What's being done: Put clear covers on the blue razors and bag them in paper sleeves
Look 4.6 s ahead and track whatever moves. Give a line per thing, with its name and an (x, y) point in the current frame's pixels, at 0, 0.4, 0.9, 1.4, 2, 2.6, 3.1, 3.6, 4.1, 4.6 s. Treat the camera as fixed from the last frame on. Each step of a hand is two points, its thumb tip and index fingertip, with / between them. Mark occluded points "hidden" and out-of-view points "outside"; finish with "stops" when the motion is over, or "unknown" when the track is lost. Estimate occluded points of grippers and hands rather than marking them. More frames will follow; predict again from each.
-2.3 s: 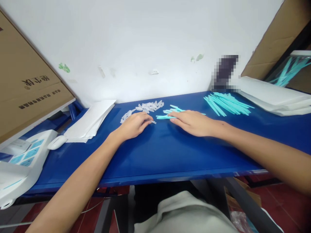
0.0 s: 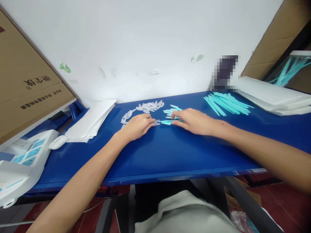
bunch of covered blue razors: (176, 111) (176, 111) (176, 111) (176, 111) (176, 111) (176, 111) (176, 111) (176, 111) (176, 111) (182, 112)
left hand: (155, 124)/(156, 122) (154, 124)/(153, 123) (154, 124)/(154, 124) (154, 124)/(155, 124) (155, 124)/(156, 125) (154, 124)/(156, 125) (160, 124)/(161, 124) (160, 125)/(155, 129) (164, 126)/(158, 131) (111, 109)/(102, 103)
right hand: (173, 122)/(173, 121) (177, 118)/(172, 117) (174, 123)/(171, 121) (174, 121)/(169, 119) (174, 122)/(169, 120) (174, 124)/(169, 122) (170, 124)/(167, 123) (170, 124)/(170, 129) (170, 123)/(174, 131) (182, 108)/(181, 106)

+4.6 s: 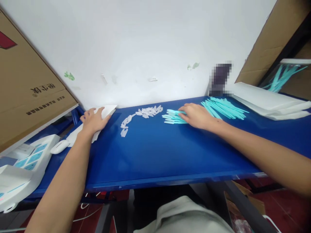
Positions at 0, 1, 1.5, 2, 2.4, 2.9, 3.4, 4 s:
bunch of covered blue razors: (180, 117) (180, 115) (180, 115) (201, 92) (199, 93) (193, 101) (190, 103) (190, 104)
white paper sleeve: (95, 123) (155, 110) (130, 98) (140, 116) (166, 142) (172, 154) (170, 155) (171, 144)
left hand: (111, 114)/(103, 108) (146, 122)/(148, 101) (131, 107)/(127, 93) (139, 109)/(124, 88) (156, 127)/(161, 109) (158, 135)/(161, 128) (165, 146)/(178, 142) (173, 153)/(169, 135)

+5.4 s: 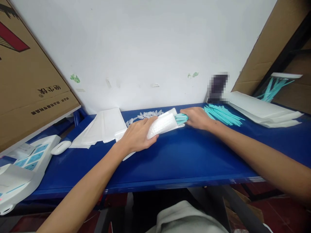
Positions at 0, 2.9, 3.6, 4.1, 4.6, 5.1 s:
white paper sleeve: (148, 131) (256, 102) stops
small bunch of blue razors: hidden hidden hidden hidden (203, 113) (177, 125)
left hand: (157, 135)/(157, 118) (126, 117)/(125, 116) (136, 116)/(137, 111) (133, 115)/(138, 129) (138, 116)/(138, 131) (147, 143)/(133, 153)
right hand: (184, 119)/(184, 120) (233, 83)/(233, 88) (203, 103)/(207, 110) unknown

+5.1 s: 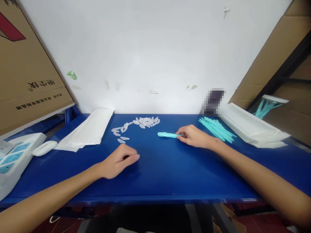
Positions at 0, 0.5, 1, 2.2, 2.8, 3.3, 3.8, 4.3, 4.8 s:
small bunch of blue razors: (173, 135) (161, 144) (157, 145) (160, 145) (161, 148) stops
small bunch of blue razors: hidden hidden hidden hidden hidden (202, 116) (166, 138) stops
left hand: (139, 153)/(123, 163) (98, 161)/(102, 170) (151, 139)/(149, 141) (153, 148)/(157, 145) (153, 149)/(157, 146) (154, 149)/(158, 146) (154, 146)/(157, 131) (155, 149)/(158, 135) (155, 148)/(158, 137)
right hand: (178, 138)/(176, 138) (167, 146)/(166, 146) (164, 148)/(163, 147) (209, 119)/(211, 118) unknown

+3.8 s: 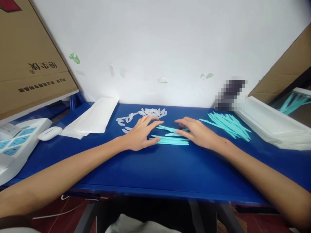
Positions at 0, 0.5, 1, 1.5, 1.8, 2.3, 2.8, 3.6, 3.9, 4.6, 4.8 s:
blue razor: hidden hidden hidden hidden hidden (213, 125) (180, 120) (173, 125) stops
left hand: (161, 139)/(165, 123) (162, 142)/(165, 127) (161, 141)/(165, 129) (161, 140)/(164, 129) (161, 140)/(166, 128) (160, 138)/(165, 128) (149, 127)/(156, 126) (153, 133)/(157, 134) (157, 141)/(162, 136) (164, 149)/(172, 140) (161, 146)/(167, 140)
right hand: (176, 131)/(173, 123) (193, 139)/(183, 129) (187, 137)/(187, 134) (187, 137)/(187, 137) (184, 137)/(183, 137) (215, 125)/(215, 127) (181, 119)/(177, 120) (190, 135)/(194, 135) (191, 138)/(195, 138) (183, 133)/(183, 136) (178, 133)/(178, 135)

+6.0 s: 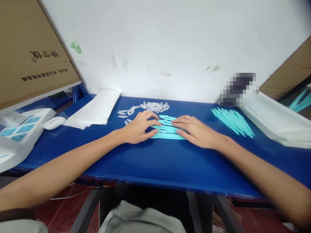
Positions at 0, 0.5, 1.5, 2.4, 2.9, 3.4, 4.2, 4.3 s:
small bunch of blue razors: (169, 136) (169, 135) (169, 135) (170, 135) (169, 151) stops
small bunch of blue razors: (172, 128) (171, 128) (173, 127) (173, 127) (171, 140) stops
pair of blue razors: (173, 118) (173, 119) (173, 118) (173, 118) (168, 129) (169, 129) (179, 121) (178, 119)
left hand: (159, 131)/(162, 128) (157, 132)/(159, 131) (157, 138)/(164, 129) (130, 125)/(120, 122) (138, 123)/(137, 121) (133, 112)/(131, 112) (126, 123)/(128, 118) (125, 123)/(128, 116)
right hand: (177, 131)/(170, 126) (177, 134)/(168, 129) (176, 141)/(166, 134) (176, 140)/(169, 121) (174, 139)/(166, 135) (171, 131)/(168, 132) (180, 124)/(179, 125) (181, 119)/(178, 120)

